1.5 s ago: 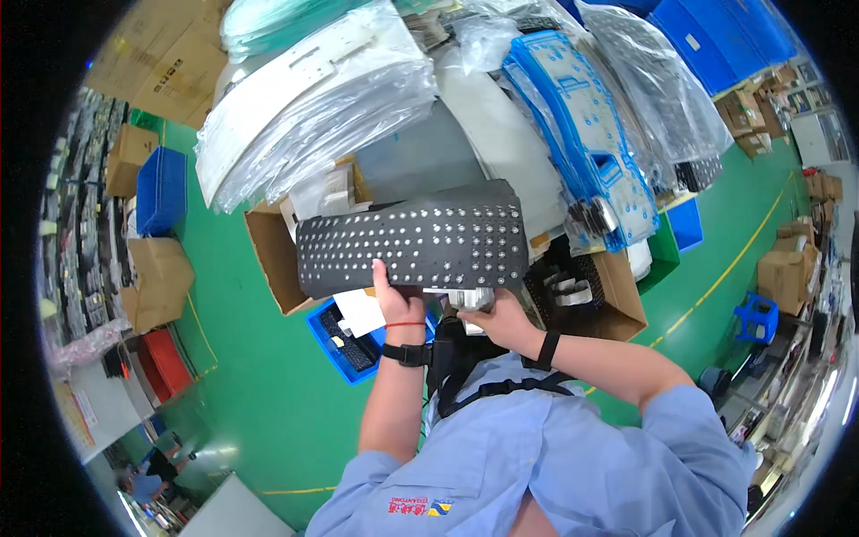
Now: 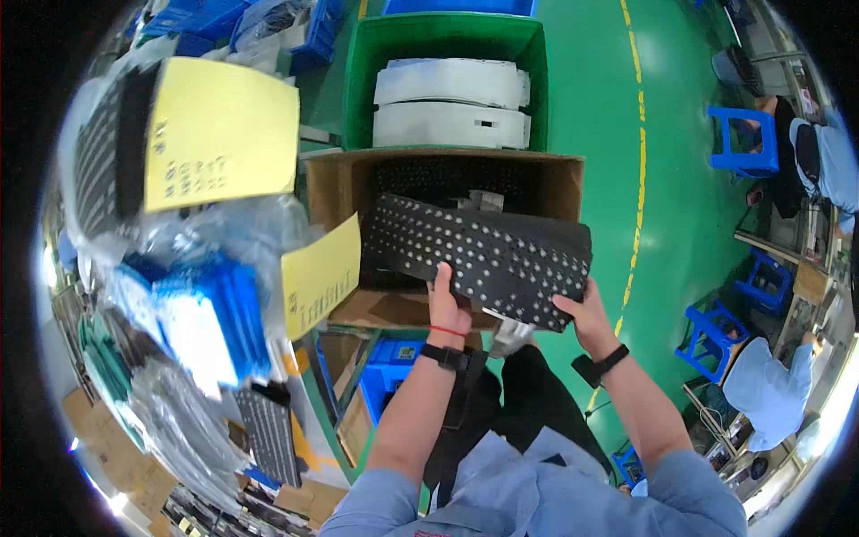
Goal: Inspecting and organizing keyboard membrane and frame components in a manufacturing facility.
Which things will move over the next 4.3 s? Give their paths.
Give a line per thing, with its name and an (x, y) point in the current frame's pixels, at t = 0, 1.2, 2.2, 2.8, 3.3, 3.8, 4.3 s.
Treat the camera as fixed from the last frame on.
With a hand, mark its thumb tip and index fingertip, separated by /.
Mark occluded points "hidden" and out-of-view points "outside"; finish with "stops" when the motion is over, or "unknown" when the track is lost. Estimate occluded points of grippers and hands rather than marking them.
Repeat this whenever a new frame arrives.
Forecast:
stack of black perforated keyboard membranes: (479, 259) (447, 190) stops
stack of black perforated keyboard membranes: (270, 434) (270, 434) (270, 434) (265, 445) (287, 410) (295, 420) (307, 431)
left hand: (443, 266)/(452, 257) (421, 186)/(432, 187) (398, 334)/(420, 319) (291, 501)/(294, 490) (276, 459)/(285, 449) (272, 467)/(282, 455) (282, 475)/(279, 464)
right hand: (554, 301)/(574, 271) (516, 173)/(513, 180) (527, 275)/(516, 276) (276, 412)/(284, 378) (267, 394)/(290, 353) (276, 410)/(301, 374) (296, 443)/(304, 401)

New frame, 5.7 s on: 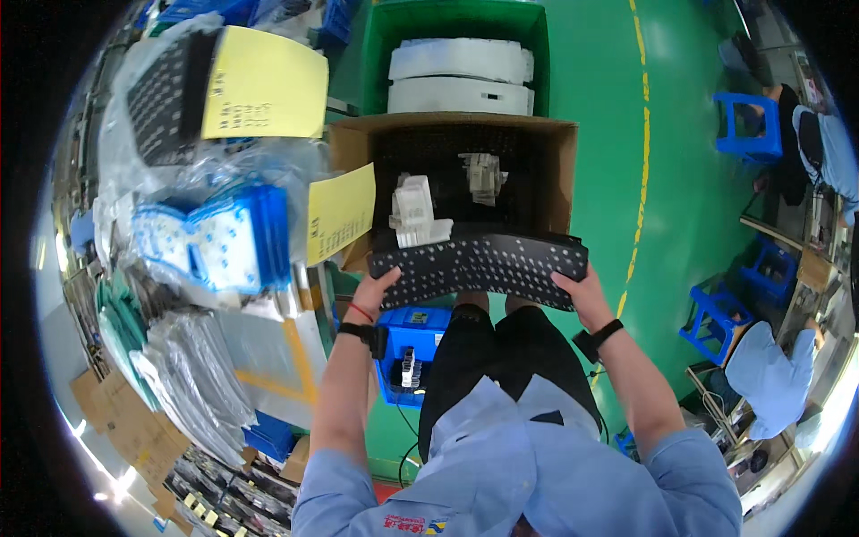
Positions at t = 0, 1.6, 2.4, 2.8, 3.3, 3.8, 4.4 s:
stack of black perforated keyboard membranes: (478, 266) (443, 244) (451, 233) stops
left hand: (396, 273)/(395, 263) (395, 254)/(374, 240) (406, 229)/(388, 210) (403, 264)/(391, 229) (407, 250)/(387, 219) (487, 304)/(477, 271) (510, 489)/(507, 467)
right hand: (554, 277)/(565, 255) (509, 240)/(512, 242) (516, 235)/(524, 216) (504, 248)/(512, 224) (507, 245)/(511, 213) (497, 233)/(494, 217) (422, 523)/(407, 528)

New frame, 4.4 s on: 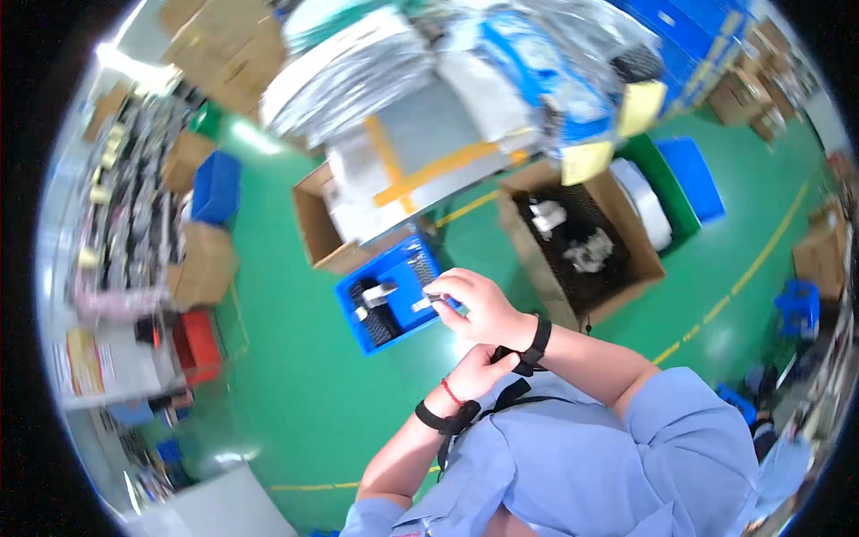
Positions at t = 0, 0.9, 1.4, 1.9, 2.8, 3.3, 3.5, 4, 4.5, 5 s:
left hand: (516, 361)/(522, 348) (260, 490)/(268, 493) (220, 435)/(223, 434) (160, 300)/(163, 298) (167, 156)/(176, 155) (196, 100)/(203, 97) (198, 82)/(203, 78) (215, 43)/(214, 44) (256, 6)/(258, 5) outside
right hand: (439, 305)/(431, 291) (241, 418)/(241, 418) (165, 361)/(165, 364) (162, 248)/(163, 249) (157, 146)/(158, 145) (190, 80)/(190, 80) (193, 65)/(193, 65) (249, 23)/(249, 24) outside outside

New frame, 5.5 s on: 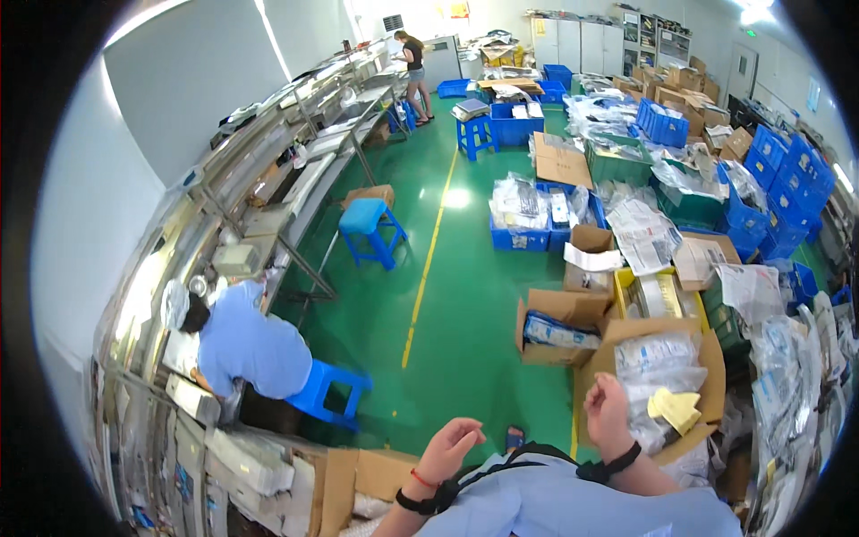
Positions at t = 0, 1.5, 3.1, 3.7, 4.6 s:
stack of shiny keyboard circuit membranes: hidden hidden (310, 121) (315, 110) (344, 104)
left hand: (474, 438)/(480, 430) (378, 126)/(380, 126) (308, 121)/(308, 123) (313, 110)/(309, 111) (350, 97)/(345, 102)
right hand: (603, 378)/(599, 379) (436, 91)/(435, 91) (369, 80)/(368, 81) (348, 93)/(347, 94) (340, 106)/(342, 114)

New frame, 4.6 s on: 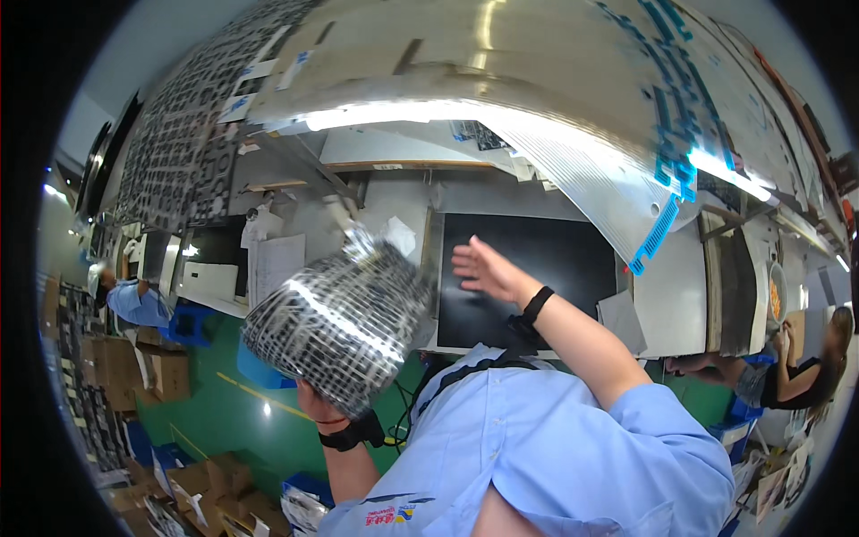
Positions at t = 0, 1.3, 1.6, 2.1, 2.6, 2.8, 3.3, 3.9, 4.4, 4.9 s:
stack of shiny keyboard circuit membranes: (344, 322) (503, 294) (512, 287) (534, 263) (530, 246) (526, 245) (513, 263) stops
left hand: (299, 377)/(309, 344) (438, 289)/(437, 279) (437, 299)/(438, 277) (435, 289)/(436, 283) (422, 272)/(419, 263) (418, 272)/(418, 267) (428, 274)/(428, 273) stops
right hand: (476, 238)/(456, 251) (568, 300)/(575, 288) (584, 314)/(589, 292) (576, 273)/(597, 239) (569, 255)/(575, 242) (568, 252)/(574, 243) (587, 278)/(589, 269) (570, 281)/(582, 265) (566, 273)/(575, 253) (560, 275)/(565, 254)

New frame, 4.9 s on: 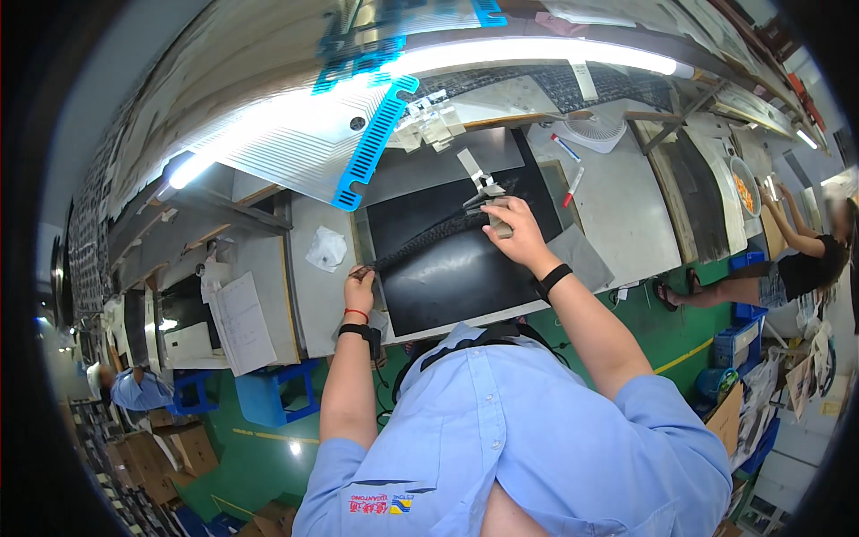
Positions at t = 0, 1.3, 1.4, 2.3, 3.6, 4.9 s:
stack of shiny keyboard circuit membranes: (442, 230) (439, 239) (439, 241) (464, 266) (459, 273) (468, 270)
red and white marker: (573, 187) (573, 187) (573, 187) (573, 187) (512, 265) (472, 279)
left hand: (371, 271)/(371, 271) (374, 275)/(374, 274) (374, 276)/(373, 275) (389, 268)/(384, 267) (374, 289)/(373, 284) (400, 292)/(393, 286)
right hand: (489, 230)/(487, 208) (484, 211)/(498, 185) (482, 203)/(501, 167) (537, 203)/(548, 200) (504, 261)/(499, 259) (471, 276)/(474, 280)

